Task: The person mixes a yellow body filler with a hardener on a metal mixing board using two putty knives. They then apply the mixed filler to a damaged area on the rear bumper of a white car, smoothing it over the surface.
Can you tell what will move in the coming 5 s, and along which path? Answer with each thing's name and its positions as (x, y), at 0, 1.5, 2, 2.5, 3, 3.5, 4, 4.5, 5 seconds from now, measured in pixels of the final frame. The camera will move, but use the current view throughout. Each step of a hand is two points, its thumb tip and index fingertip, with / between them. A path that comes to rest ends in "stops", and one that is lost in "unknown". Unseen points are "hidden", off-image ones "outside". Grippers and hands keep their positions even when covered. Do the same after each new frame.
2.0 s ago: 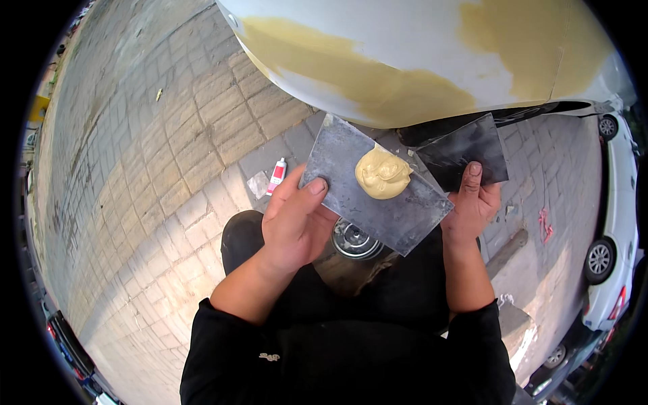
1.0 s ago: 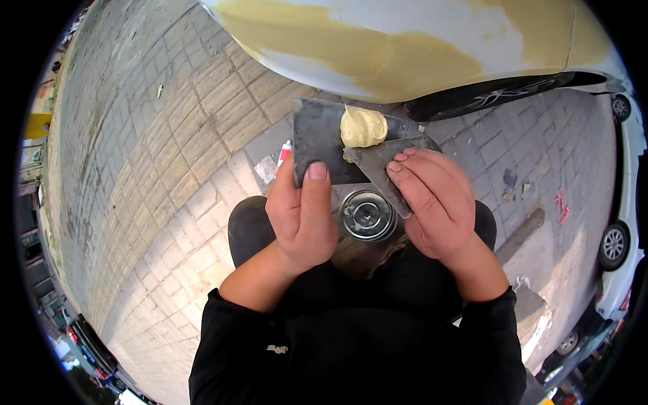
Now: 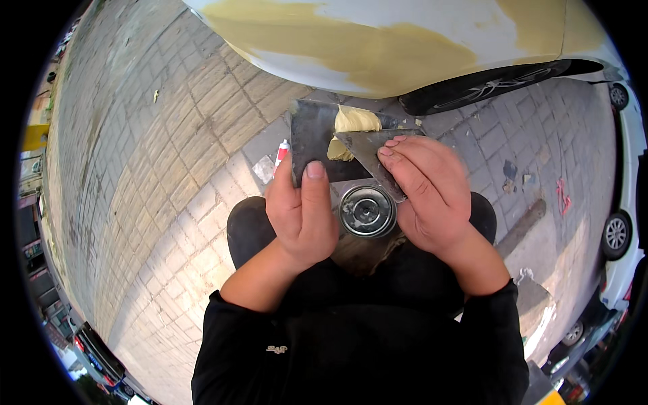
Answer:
large metal mixing plate: (334, 140) (339, 142) (330, 141) (358, 209) (325, 145) (334, 158) (366, 170) (396, 182) (406, 200)
small metal putty scraper: (377, 156) (385, 152) (378, 182) (397, 256) (457, 145) (411, 150) (408, 154) (452, 130) (479, 245)
left hand: (313, 162)/(321, 142) (315, 172)/(325, 147) (298, 167)/(306, 138) (307, 171)/(355, 146) (251, 160)/(272, 124) (303, 203)/(310, 155) (358, 200)/(354, 164) (367, 191)/(378, 171) (362, 183)/(381, 153)
right hand: (392, 182)/(385, 156) (403, 177)/(400, 146) (389, 205)/(382, 183) (402, 264)/(403, 270) (476, 153)/(476, 125) (430, 149)/(420, 131) (422, 147)/(412, 135) (477, 136)/(469, 118) (440, 222)/(433, 170)

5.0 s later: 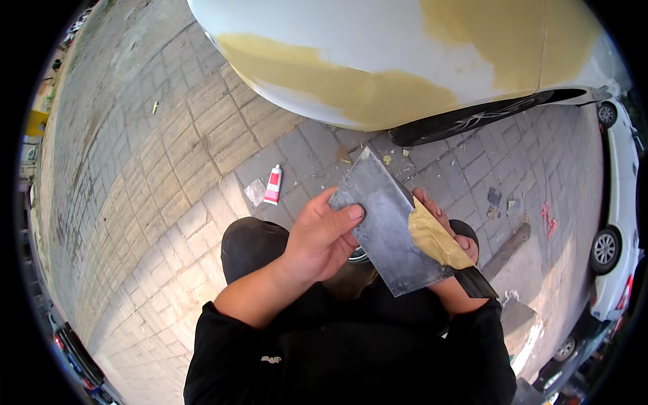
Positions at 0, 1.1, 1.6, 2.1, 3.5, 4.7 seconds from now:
large metal mixing plate: (391, 225) (411, 261) (364, 199) (289, 159) (441, 263) (395, 259)
small metal putty scraper: (458, 265) (423, 185) (390, 149) (360, 232) hidden (363, 229)
teal rubber spreader: hidden hidden hidden hidden (505, 360) (469, 234)
left hand: (352, 209)/(370, 183) (387, 225)/(407, 219) (314, 171)/(340, 153) (221, 151)/(242, 126) (453, 223)/(457, 222) (377, 227)/(389, 219)
right hand: (421, 245)/(416, 199) (413, 185)/(392, 181) (391, 164)/(384, 157) (363, 221)/(360, 207) (500, 355)/(507, 367) (474, 220)/(468, 230)

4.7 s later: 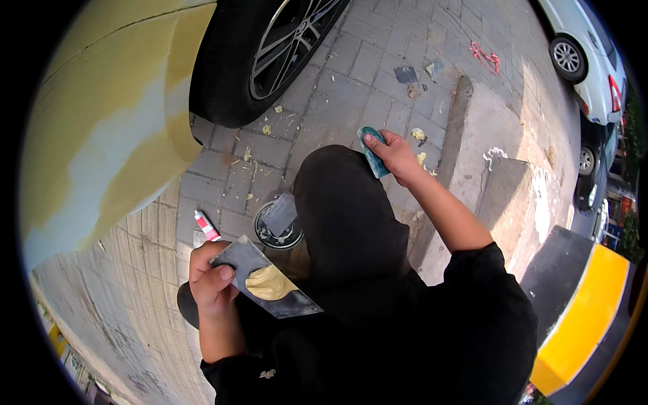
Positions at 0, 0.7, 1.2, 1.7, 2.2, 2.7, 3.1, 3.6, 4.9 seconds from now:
large metal mixing plate: (263, 279) (252, 273) (255, 272) (280, 299) (288, 303) (278, 302) (277, 291) (270, 293) (273, 296)
teal rubber spreader: (374, 151) (424, 158) (405, 163) (301, 238) (270, 276) (266, 271) (257, 268) (257, 262) (253, 267)
left hand: (223, 273)/(234, 250) (213, 264)/(222, 238) (215, 264)/(226, 239) (248, 293)/(256, 273) (261, 297)/(269, 278) (254, 297)/(263, 278) (255, 289)/(261, 272) (247, 286)/(256, 274) (250, 285)/(256, 271)
right hand: (367, 135)/(371, 146) (425, 134)/(418, 166) (412, 131)/(390, 169) (310, 216)/(268, 229) (265, 268)/(244, 265) (256, 268)/(241, 256) (251, 259)/(243, 271) (249, 247)/(244, 269) (248, 260)/(242, 269)

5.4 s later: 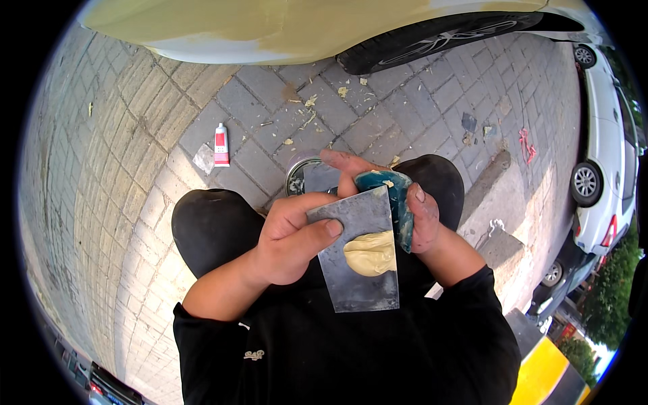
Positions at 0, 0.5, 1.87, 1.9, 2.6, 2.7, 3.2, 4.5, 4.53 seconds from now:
large metal mixing plate: (359, 250) (360, 251) (361, 246) (361, 246) (359, 242) (359, 244) (332, 214) stops
teal rubber spreader: (393, 202) (392, 206) (391, 199) (391, 199) (391, 196) (390, 196) (376, 178) (381, 159) (381, 158)
left hand: (332, 227)/(352, 213) (331, 227)/(350, 215) (330, 219)/(350, 203) (329, 220)/(349, 202) (326, 215)/(345, 197) (325, 216)/(345, 197) (290, 189)/(314, 160) (294, 183)/(315, 167) (293, 183)/(315, 167)
right hand: (426, 193)/(338, 196) (426, 198)/(332, 193) (410, 179)/(333, 190) (409, 180)/(332, 187) (418, 172)/(329, 155) (417, 173)/(328, 155) (384, 143)/(337, 142) (359, 161)/(354, 161) (358, 163)/(354, 160)

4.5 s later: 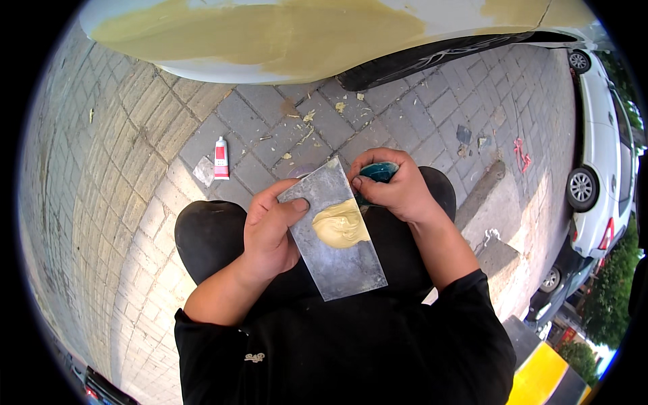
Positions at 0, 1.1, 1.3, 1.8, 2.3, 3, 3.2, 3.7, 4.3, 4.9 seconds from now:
large metal mixing plate: (333, 231) (243, 199) (253, 192) (263, 184) (270, 176) (302, 163) (310, 159) (291, 128) (259, 130) (198, 196)
small metal putty scraper: (325, 194) (325, 194) (325, 194) (319, 183) (319, 185) (464, 123) (461, 132) (384, 145) (172, 190) (567, 148)
teal rubber spreader: (378, 175) (369, 162) (319, 211) (321, 193) stops
left hand: (295, 201)/(315, 186) (184, 169)/(212, 157) (191, 163)/(221, 144) (203, 165)/(226, 133) (219, 158)/(241, 124) (242, 153)/(268, 126) (245, 150)/(272, 122) (241, 155)/(260, 126) (228, 165)/(249, 144) (104, 215)/(131, 161)
right hand: (355, 181)/(351, 178) (376, 151)/(372, 159) (317, 208)/(325, 198) (341, 180)/(336, 176) (342, 182)/(339, 179) (404, 140)/(394, 125) (427, 127)/(421, 112) (371, 177)/(369, 158) (311, 182)/(284, 159) (398, 153)/(394, 109)

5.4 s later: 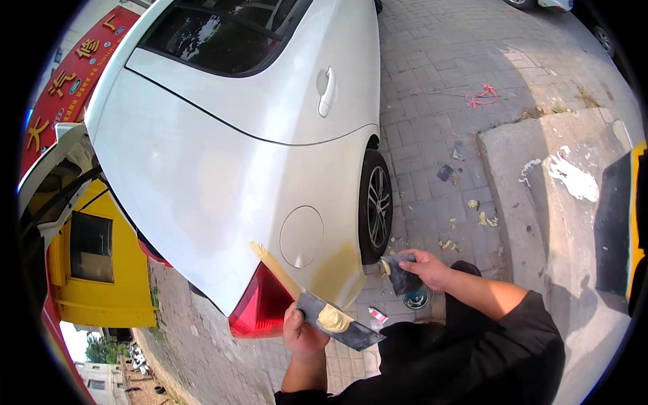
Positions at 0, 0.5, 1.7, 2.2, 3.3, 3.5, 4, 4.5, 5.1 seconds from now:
large metal mixing plate: (338, 322) (220, 271) (198, 298) (209, 276) (222, 292) (210, 289) (193, 300) (193, 304) (196, 299)
small metal putty scraper: (402, 273) (417, 252) (360, 267) (341, 284) (335, 290) (323, 303) (355, 310) (366, 266) (353, 267)
left hand: (288, 312)/(309, 295) (172, 243)/(193, 223) (191, 279)/(209, 259) (197, 296)/(215, 289) (209, 306)/(230, 296) (199, 302)/(218, 285) (184, 289)/(206, 269) (181, 295)/(204, 270) (186, 301)/(204, 271)
right hand: (400, 261)/(393, 256) (422, 245)/(420, 236) (359, 272)/(360, 264) (340, 290)/(343, 278) (334, 295)/(337, 284) (322, 309)/(326, 298) (351, 312)/(357, 302) (364, 269)/(365, 262) (351, 271)/(354, 263)

